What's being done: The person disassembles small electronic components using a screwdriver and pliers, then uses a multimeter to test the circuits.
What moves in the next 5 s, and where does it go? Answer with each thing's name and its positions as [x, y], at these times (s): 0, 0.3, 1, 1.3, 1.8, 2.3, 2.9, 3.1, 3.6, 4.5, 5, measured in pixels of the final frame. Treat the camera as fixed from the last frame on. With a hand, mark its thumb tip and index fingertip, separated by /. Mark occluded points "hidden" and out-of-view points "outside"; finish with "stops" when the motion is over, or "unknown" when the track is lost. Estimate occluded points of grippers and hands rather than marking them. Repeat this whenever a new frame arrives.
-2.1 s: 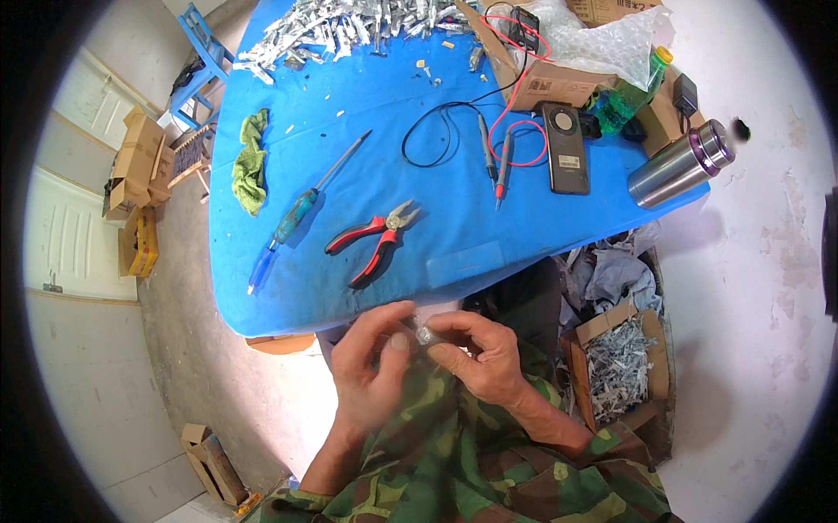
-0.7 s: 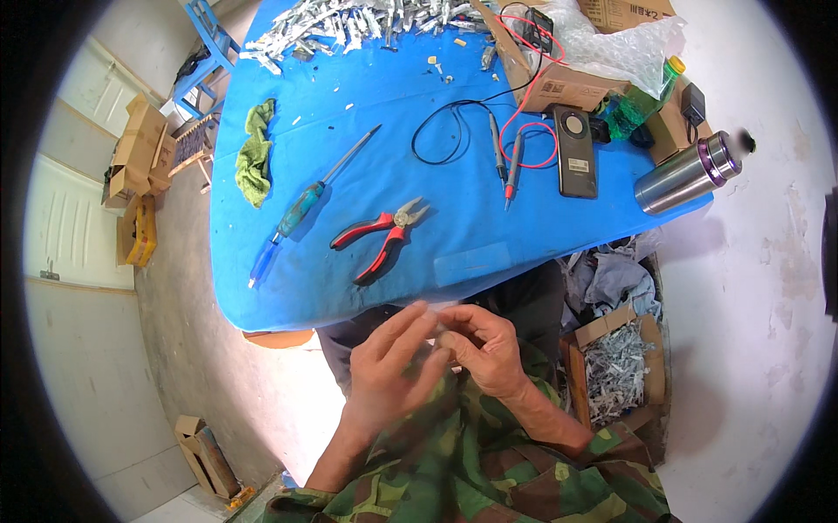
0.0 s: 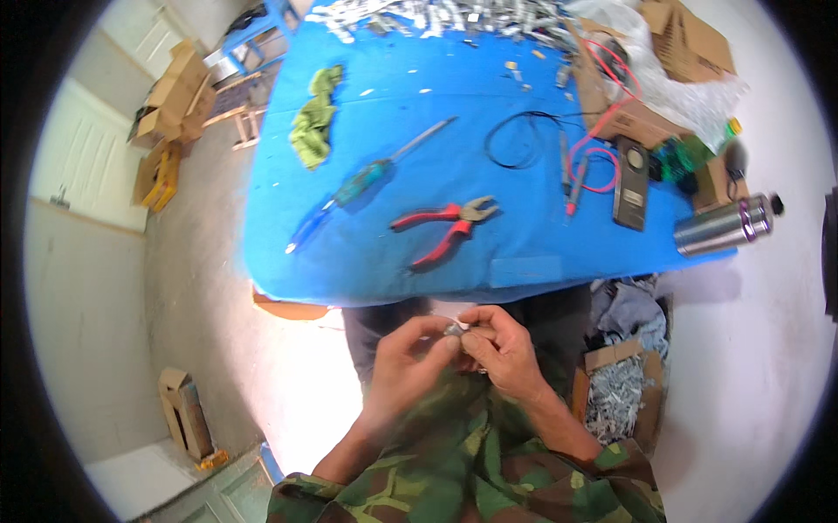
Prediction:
small silver metal part: [454, 328] [384, 331] hidden hidden hidden hidden hidden hidden hidden hidden hidden
left hand: [451, 343]/[449, 325] [372, 331]/[374, 327] [311, 332]/[311, 331] [358, 375]/[357, 374] [364, 391]/[365, 390] [311, 348]/[315, 348] [263, 252]/[263, 256] [266, 216]/[257, 213] [273, 187]/[261, 182] [276, 194]/[266, 190] [275, 196]/[267, 193]
right hand: [464, 337]/[460, 322] [441, 338]/[440, 330] [435, 312]/[436, 304] [417, 304]/[418, 300] [409, 312]/[415, 309] [482, 265]/[486, 258] [527, 252]/[531, 247] [523, 249]/[528, 246] [520, 259]/[527, 253] [358, 46]/[367, 42] [359, 51]/[370, 54]

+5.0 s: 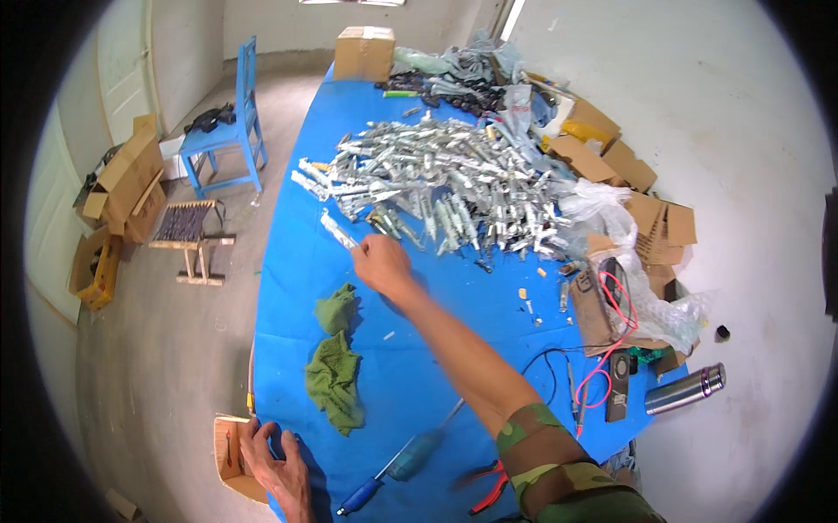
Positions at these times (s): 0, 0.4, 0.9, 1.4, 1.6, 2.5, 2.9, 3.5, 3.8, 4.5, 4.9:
long white electronic module with metal shaft: [340, 233] [493, 383] [544, 482] outside outside outside outside outside outside outside outside
left hand: [286, 438]/[273, 430] [281, 426]/[270, 421] [334, 488]/[318, 474] outside/[514, 522] outside outside outside outside outside outside outside
right hand: [359, 251]/[369, 256] [506, 413]/[490, 409] [535, 506]/[525, 497] outside outside outside outside outside outside outside outside

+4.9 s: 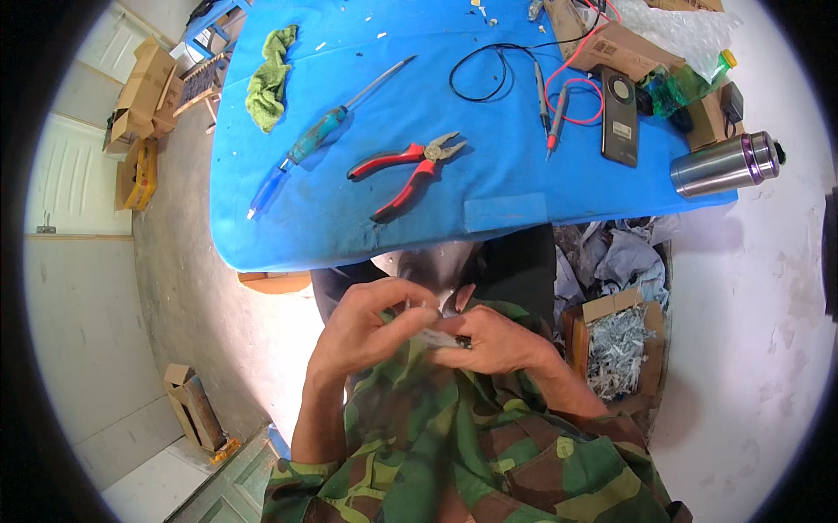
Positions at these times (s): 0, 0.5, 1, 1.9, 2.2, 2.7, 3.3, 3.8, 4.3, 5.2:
long white electronic module with metal shaft: [435, 337] [439, 325] [441, 314] [435, 299] stops
white plastic frame piece: hidden hidden hidden hidden hidden hidden [412, 302] [407, 303] [411, 311] [429, 319]
left hand: [428, 313]/[427, 306] [424, 309]/[420, 298] [419, 311]/[420, 295] [418, 307]/[418, 281] [417, 305]/[413, 283] [406, 308]/[402, 297] [403, 310]/[396, 298] [404, 304]/[408, 296] [425, 313]/[425, 297] [419, 306]/[419, 310]
right hand: [437, 355]/[440, 345] [445, 338]/[447, 324] [450, 329]/[453, 316] [450, 308]/[449, 300] [448, 311]/[447, 303] [445, 315]/[448, 302] [451, 310]/[448, 301] [443, 316]/[443, 298] [447, 310]/[443, 294] [439, 312]/[434, 295]

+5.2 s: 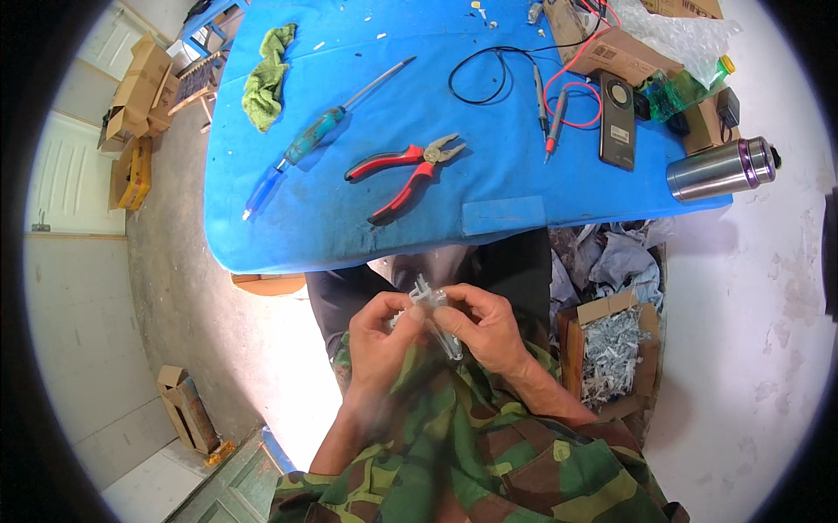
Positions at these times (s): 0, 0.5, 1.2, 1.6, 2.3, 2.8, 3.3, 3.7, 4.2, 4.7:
long white electronic module with metal shaft: [433, 303] [435, 300] [493, 275] [501, 285] [534, 289] [540, 276] [509, 289] [487, 267] [461, 259] [449, 251]
white plastic frame piece: [427, 322] [422, 322] [402, 314] [356, 264] hidden hidden hidden hidden hidden hidden
left hand: [417, 309]/[417, 312] [429, 320]/[423, 320] [382, 301]/[383, 305] [322, 234]/[326, 234] [648, 352]/[652, 331] [518, 287]/[515, 283] [415, 246]/[408, 234] [321, 186]/[308, 170] [266, 119]/[255, 103] [270, 107]/[262, 97]
right hand: [437, 315]/[432, 298] [439, 306]/[442, 290] [508, 258]/[490, 248] [515, 267]/[495, 263] [545, 287]/[533, 273] [546, 288]/[538, 263] [515, 293]/[505, 269] [489, 285]/[480, 256] [463, 279]/[455, 255] [452, 269]/[442, 256]

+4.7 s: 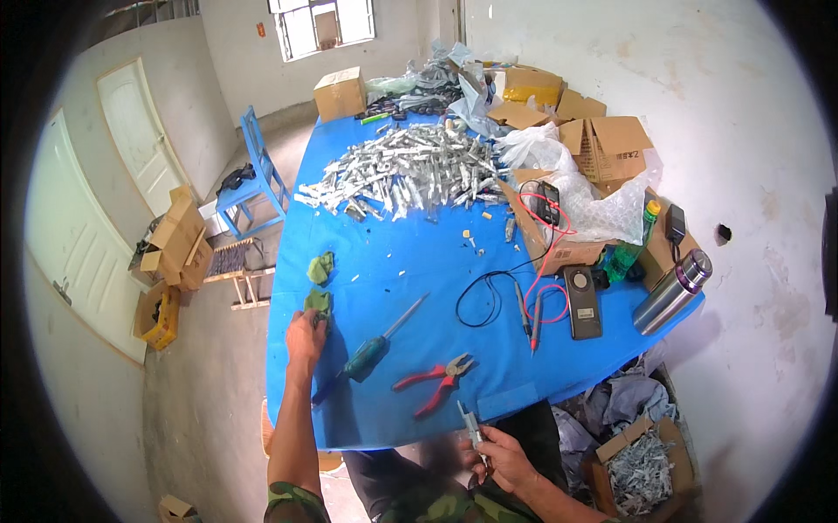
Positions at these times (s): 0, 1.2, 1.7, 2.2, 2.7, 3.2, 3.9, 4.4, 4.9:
long white electronic module with metal shaft: [473, 430] [482, 428] [470, 428] [466, 419] [466, 426] [466, 430] [465, 421] [460, 414] [463, 421]
larger green rag: [317, 307] [371, 371] [445, 416] [474, 420] [454, 398] [462, 403] [473, 410] [480, 412] [459, 390]
red-handled pliers: [437, 379] [378, 360] [370, 365] stops
teal-handled screwdriver: [381, 341] [381, 333] [362, 318] stops
left hand: [323, 321]/[315, 310] [387, 383]/[372, 375] [443, 427]/[434, 420] [468, 437]/[471, 426] [451, 412]/[449, 404] [459, 412]/[459, 406] [463, 423]/[462, 418] [466, 427]/[466, 422] [449, 396]/[448, 392]

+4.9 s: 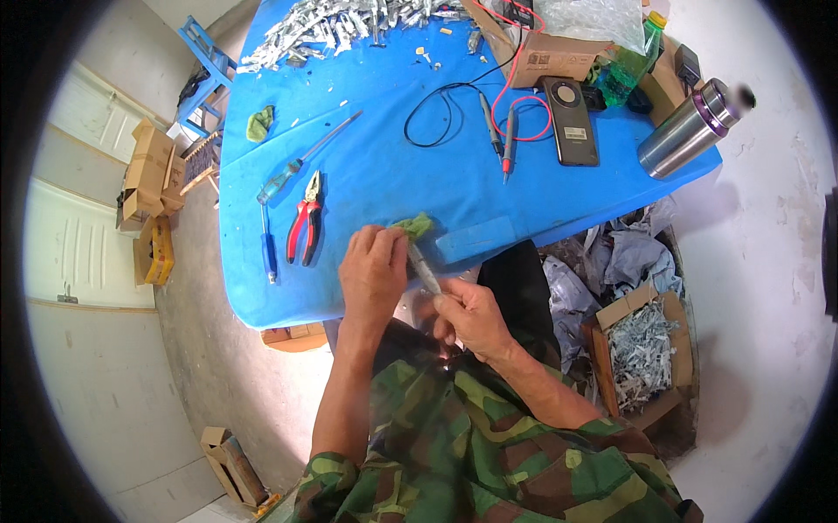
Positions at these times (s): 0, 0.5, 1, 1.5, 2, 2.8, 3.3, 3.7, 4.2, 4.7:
long white electronic module with metal shaft: [424, 272] [427, 272] [431, 273] [426, 260] [423, 266] [414, 260] [406, 262] [416, 270] [407, 261] [418, 268]
larger green rag: [410, 230] [431, 250] [418, 235] [401, 227] [431, 251] [426, 255] [426, 257] [409, 243] [433, 262] [424, 249]
left hand: [400, 240]/[398, 235] [419, 267]/[416, 261] [407, 245]/[404, 241] [392, 239]/[388, 235] [419, 267]/[417, 263] [413, 268]/[410, 262] [414, 277]/[411, 271] [400, 255]/[396, 252] [423, 284]/[421, 279] [410, 267]/[409, 262]
right hand: [440, 299]/[423, 294] [440, 299]/[426, 298] [451, 277]/[435, 295] [438, 281]/[436, 287] [433, 290]/[439, 283] [431, 291]/[437, 285] stops

